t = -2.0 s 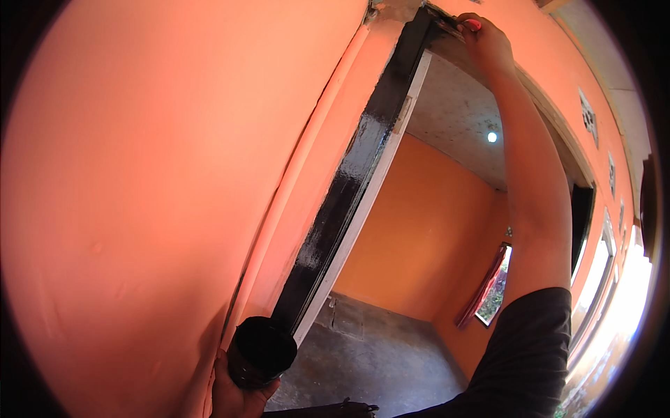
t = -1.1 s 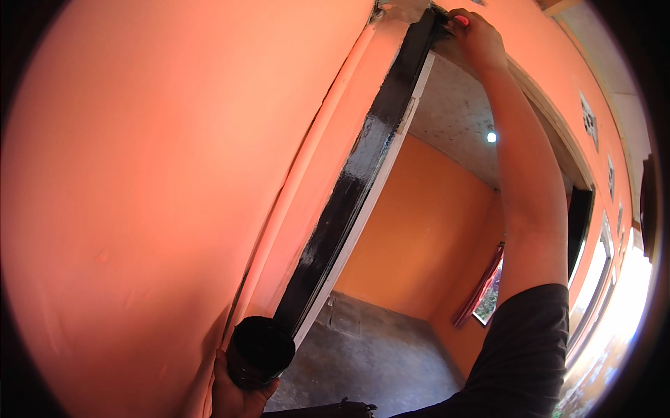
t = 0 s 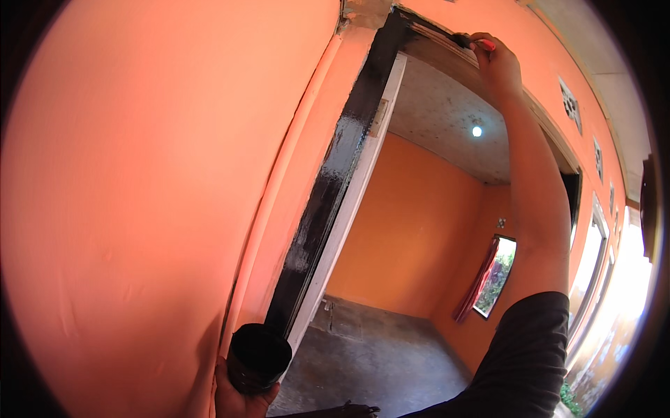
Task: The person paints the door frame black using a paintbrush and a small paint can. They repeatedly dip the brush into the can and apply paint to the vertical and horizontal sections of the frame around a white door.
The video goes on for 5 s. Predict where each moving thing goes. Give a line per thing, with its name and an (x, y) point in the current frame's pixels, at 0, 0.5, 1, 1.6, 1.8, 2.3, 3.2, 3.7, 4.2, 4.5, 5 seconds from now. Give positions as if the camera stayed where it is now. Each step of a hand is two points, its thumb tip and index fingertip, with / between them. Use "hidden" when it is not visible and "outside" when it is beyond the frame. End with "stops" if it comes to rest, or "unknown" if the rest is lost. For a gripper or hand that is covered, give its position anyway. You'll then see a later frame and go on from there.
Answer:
red-handled paintbrush: (472, 43) (434, 14) (422, 14) (418, 11) (423, 15) (422, 12) (420, 11) (416, 13) (443, 15) (469, 29) (491, 335)
small can of black paint: (259, 358) (256, 358) (252, 355) (253, 356) (253, 357) (254, 356) (255, 356) (254, 357) (253, 357) (255, 357) (229, 382)
left hand: (217, 358)/(249, 352) (215, 359)/(247, 352) (211, 356)/(244, 349) (210, 355)/(245, 348) (209, 357)/(244, 350) (211, 356)/(245, 349) (212, 357)/(243, 348) (212, 357)/(244, 349) (213, 358)/(244, 350) (215, 359)/(246, 348) (200, 386)/(225, 371)
right hand: (472, 44)/(474, 38) (437, 15)/(435, 13) (426, 16)/(422, 13) (419, 11)/(416, 10) (431, 17)/(426, 15) (426, 13)/(423, 12) (423, 3)/(421, 8) (424, 13)/(421, 14) (446, 15)/(443, 17) (467, 27)/(467, 26) (499, 359)/(505, 353)

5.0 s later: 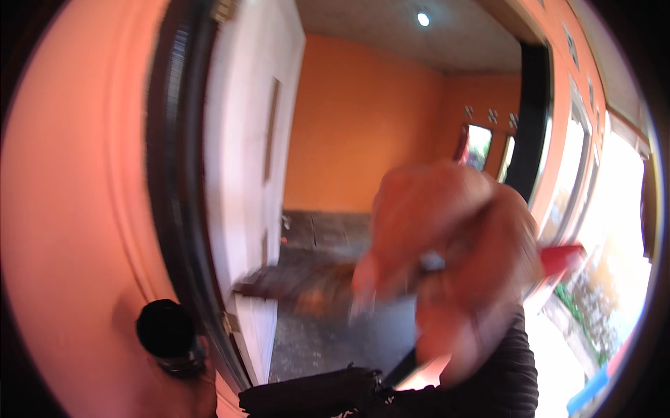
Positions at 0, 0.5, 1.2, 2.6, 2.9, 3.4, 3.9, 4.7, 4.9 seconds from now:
red-handled paintbrush: (403, 277) (523, 352) (529, 371) (495, 181) outside outside outside outside outside
small can of black paint: (171, 338) (243, 371) (294, 389) (285, 371) (247, 346) (219, 316) (221, 318) (234, 325) (233, 330)
left hand: (144, 349)/(165, 327) (225, 373)/(236, 352) (285, 397)/(288, 372) (249, 385)/(271, 367) (211, 360)/(235, 346) (177, 323)/(205, 308) (178, 322)/(204, 304) (191, 325)/(218, 310) (188, 327)/(216, 311)
right hand: (426, 340)/(436, 333) (573, 384)/(566, 381) (567, 396)/(562, 398) (493, 188)/(492, 165) (474, 4)/outside unknown

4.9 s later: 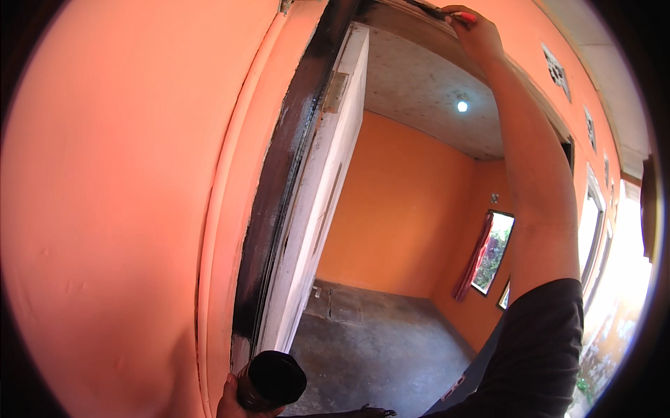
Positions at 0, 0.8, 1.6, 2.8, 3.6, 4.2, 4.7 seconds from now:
red-handled paintbrush: (450, 15) outside (446, 12) (465, 10) (475, 29) (498, 46) (521, 95)
small can of black paint: (271, 381) (267, 386) (261, 381) (258, 380) (263, 378) (278, 379) (296, 371)
left hand: (227, 372)/(256, 362) (223, 377)/(255, 374) (219, 374)/(251, 372) (219, 373)/(250, 372) (223, 374)/(254, 371) (239, 376)/(270, 373) (255, 368)/(285, 364)
right hand: (447, 19)/(446, 11) outside (446, 15)/(443, 9) (467, 12)/(463, 6) (469, 28)/(468, 22) (494, 46)/(494, 42) (523, 99)/(519, 89)

